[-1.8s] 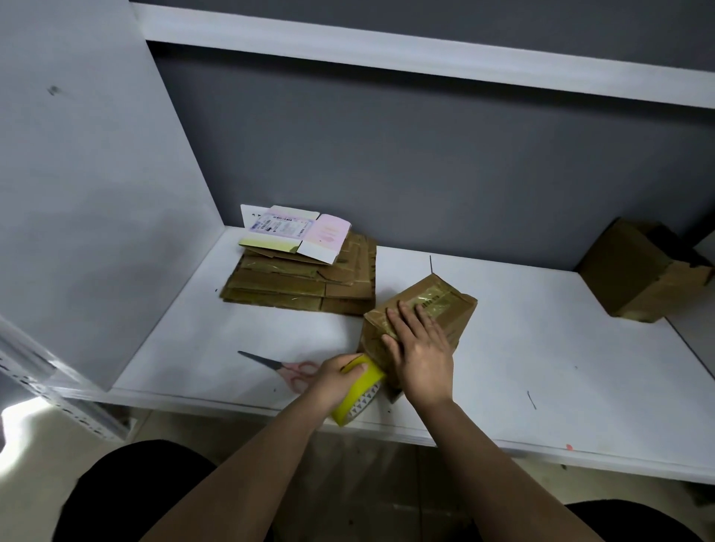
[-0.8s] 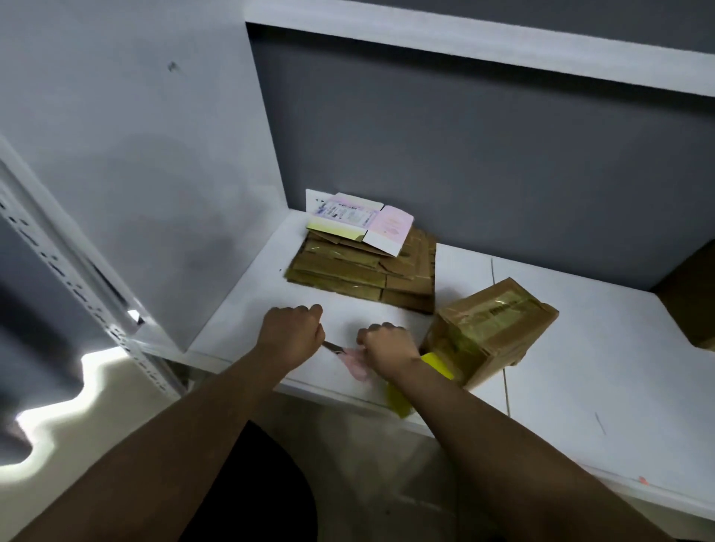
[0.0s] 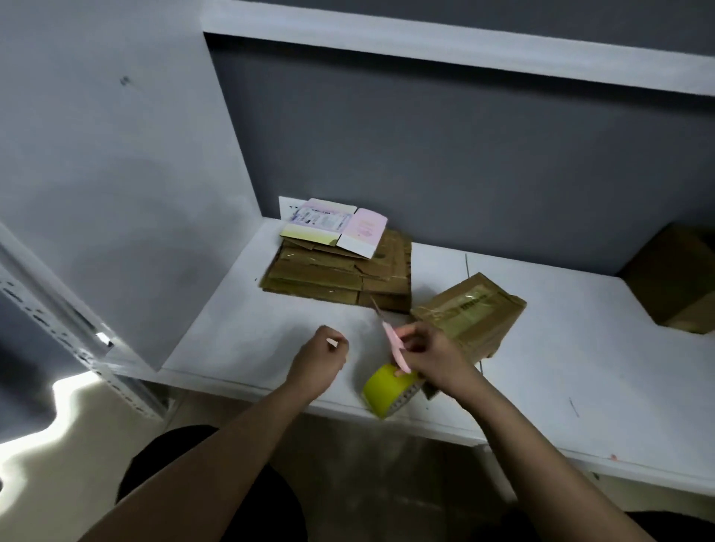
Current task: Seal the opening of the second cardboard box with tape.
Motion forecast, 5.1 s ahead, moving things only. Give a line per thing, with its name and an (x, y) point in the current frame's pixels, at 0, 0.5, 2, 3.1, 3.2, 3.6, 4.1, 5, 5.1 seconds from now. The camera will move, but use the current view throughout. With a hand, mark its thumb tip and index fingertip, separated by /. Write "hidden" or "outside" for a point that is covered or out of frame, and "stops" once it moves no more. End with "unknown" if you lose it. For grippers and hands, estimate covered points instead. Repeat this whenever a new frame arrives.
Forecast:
yellow tape roll: (391, 390) (404, 392) (402, 400) (400, 398) (399, 397) (396, 397) (385, 404) (249, 359) (252, 359)
pink-handled scissors: (390, 333) (484, 414) (468, 373) (471, 366) (471, 366) (468, 369) (458, 384) (326, 358) (320, 357)
left hand: (345, 339)/(343, 338) (414, 357)/(416, 353) (420, 353)/(419, 356) (422, 352)/(419, 355) (421, 352)/(418, 355) (420, 352)/(415, 357) (411, 359)/(406, 365) (258, 314)/(258, 314) (261, 312)/(261, 313)
right hand: (392, 354)/(393, 338) (484, 436)/(480, 421) (471, 391)/(472, 389) (468, 377)/(487, 390) (468, 378)/(482, 388) (467, 390)/(474, 381) (457, 406)/(461, 397) (331, 354)/(342, 356) (324, 353)/(336, 352)

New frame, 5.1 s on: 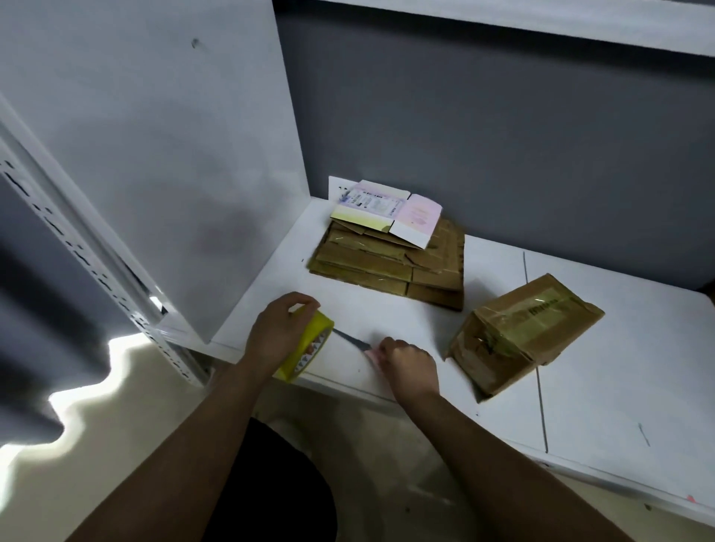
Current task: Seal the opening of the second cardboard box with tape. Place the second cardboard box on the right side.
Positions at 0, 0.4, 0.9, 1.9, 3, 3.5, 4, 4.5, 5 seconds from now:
small brown cardboard box: (523, 335) (523, 335) (523, 335) (523, 335) (523, 335) (523, 328) (501, 332) (503, 341) (500, 352)
yellow tape roll: (304, 344) (319, 346) (342, 349) (348, 335) (298, 333) stops
left hand: (315, 297)/(315, 297) (330, 304)/(337, 305) (357, 314)/(356, 279) (356, 313)/(354, 285) (398, 361)/(376, 301) (523, 385)/(461, 315) (541, 370)/(507, 283) (545, 393)/(520, 297) (538, 404)/(518, 309)
right hand: (373, 345)/(383, 344) (370, 303)/(366, 299) (366, 313)/(367, 313) (363, 308)/(360, 308) (454, 332)/(447, 327) (525, 324)/(518, 302) (550, 329)/(546, 301) (564, 314)/(544, 305) (535, 355)/(547, 307)

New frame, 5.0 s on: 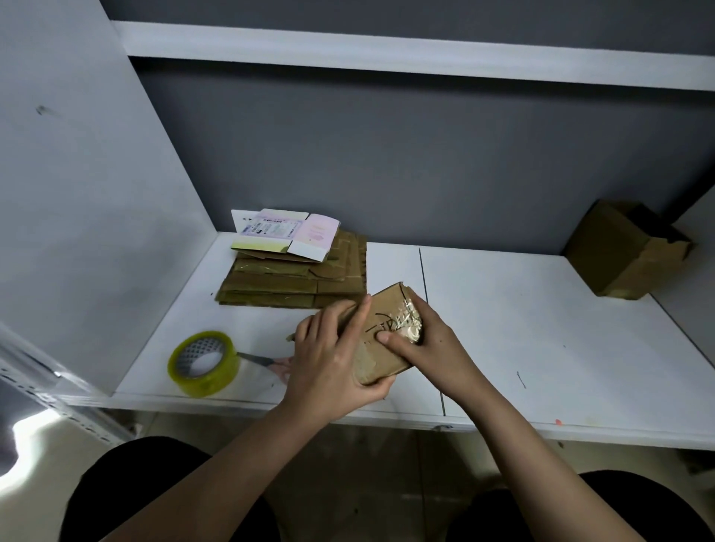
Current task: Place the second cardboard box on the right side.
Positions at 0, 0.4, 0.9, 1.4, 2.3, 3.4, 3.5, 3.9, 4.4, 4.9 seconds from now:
small brown cardboard box: (371, 335) (370, 333) (367, 331) (374, 334) (377, 309) (392, 328) (388, 337) (375, 341) (385, 338) (425, 303)
left hand: (389, 369)/(362, 294) (389, 370)/(364, 292) (388, 365)/(365, 289) (381, 377)/(363, 289) (324, 296)/(331, 293) (359, 348)/(350, 306) (353, 352)/(347, 311) (340, 330)/(313, 312) (398, 345)/(368, 314) (443, 305)/(418, 274)
right hand: (375, 329)/(394, 289) (396, 304)/(395, 281) (396, 301)/(394, 283) (419, 277)/(392, 293) (441, 300)/(450, 269) (430, 354)/(445, 315) (425, 360)/(444, 320) (435, 359)/(439, 331) (432, 336)/(430, 323) (495, 312)/(495, 275)

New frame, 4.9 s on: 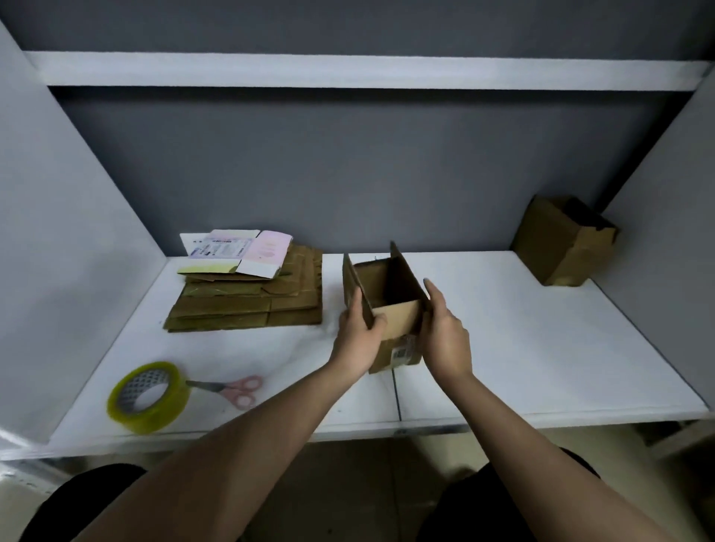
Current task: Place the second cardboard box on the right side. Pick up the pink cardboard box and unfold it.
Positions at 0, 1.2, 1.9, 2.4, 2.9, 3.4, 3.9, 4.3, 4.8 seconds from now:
small brown cardboard box: (387, 308) (502, 270) (507, 263) (510, 255) (523, 246) stops
pink and yellow cardboard box: (236, 253) (236, 253) (236, 253) (236, 253) (236, 253) (252, 261) (258, 263) (291, 283) (355, 322)
left hand: (382, 310)/(358, 282) (520, 263)/(517, 231) (528, 259)/(533, 224) (476, 206)/(469, 204) (270, 206)/(268, 210) (202, 260)/(182, 247) (189, 260)/(193, 267) (222, 284)/(217, 278) (292, 349)/(287, 316)
right hand: (432, 312)/(429, 276) (534, 269)/(547, 239) (549, 255)/(552, 223) (537, 215)/(535, 205) (384, 196)/(383, 194) (277, 259)/(280, 255) (269, 263)/(273, 259) (314, 283)/(313, 265) (396, 355)/(399, 316)

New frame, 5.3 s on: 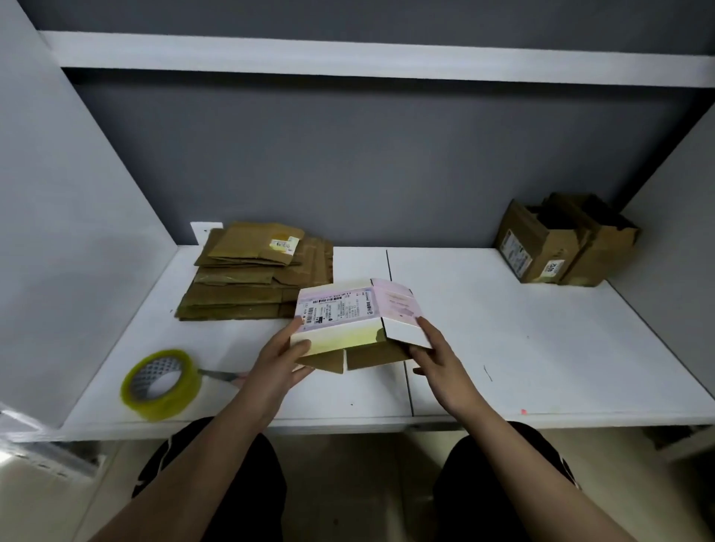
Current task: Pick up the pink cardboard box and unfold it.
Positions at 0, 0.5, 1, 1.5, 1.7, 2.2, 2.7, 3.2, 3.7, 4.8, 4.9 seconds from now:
pink and yellow cardboard box: (357, 322) (364, 335) (364, 375) (367, 362) (370, 363) (376, 362) (374, 363) (369, 363) (363, 367) stops
left hand: (311, 343)/(307, 317) (327, 353)/(316, 318) (312, 333)/(318, 328) (318, 339)/(316, 326) (320, 341)/(319, 326) (332, 344)/(328, 327) (325, 342)/(324, 327) (324, 342)/(324, 326) (335, 338)/(349, 337) (332, 355)/(337, 338) (330, 359)/(338, 338)
right hand: (411, 341)/(412, 314) (406, 335)/(407, 323) (395, 341)/(406, 312) (403, 337)/(401, 318) (403, 339)/(391, 322) (410, 319)/(392, 302) (412, 313)/(416, 312) (403, 365)/(401, 309) (392, 350)/(386, 326) (393, 348)/(384, 347) (392, 347)/(384, 346)

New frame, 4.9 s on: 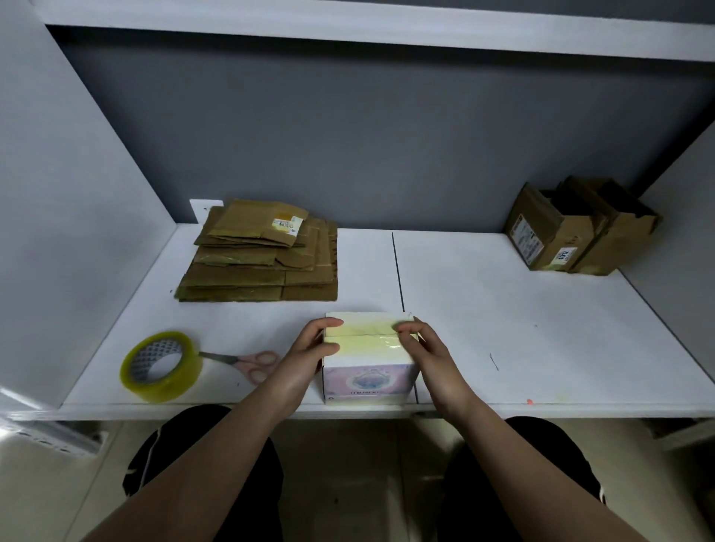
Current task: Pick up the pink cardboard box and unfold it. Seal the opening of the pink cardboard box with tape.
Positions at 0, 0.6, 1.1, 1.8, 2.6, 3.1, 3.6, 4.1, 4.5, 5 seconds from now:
yellow tape roll: (161, 365) (161, 365) (161, 365) (159, 366) (231, 313) (335, 283) (339, 284) (299, 274) (308, 295) (301, 293)
left hand: (336, 346)/(344, 324) (332, 335)/(344, 320) (335, 329)/(342, 317) (157, 407)/(159, 375) (219, 320)/(224, 284) (347, 301)/(336, 245) (354, 300)/(334, 241) (325, 285)/(309, 230) (329, 297)/(307, 248) (320, 302)/(309, 253)
right hand: (400, 335)/(392, 334) (394, 327)/(387, 322) (389, 326)/(388, 316) (214, 324)/(208, 316) (255, 287)/(248, 273) (373, 250)/(371, 256) (385, 255)/(383, 258) (400, 236)/(403, 249) (421, 245)/(423, 257) (425, 243)/(428, 253)

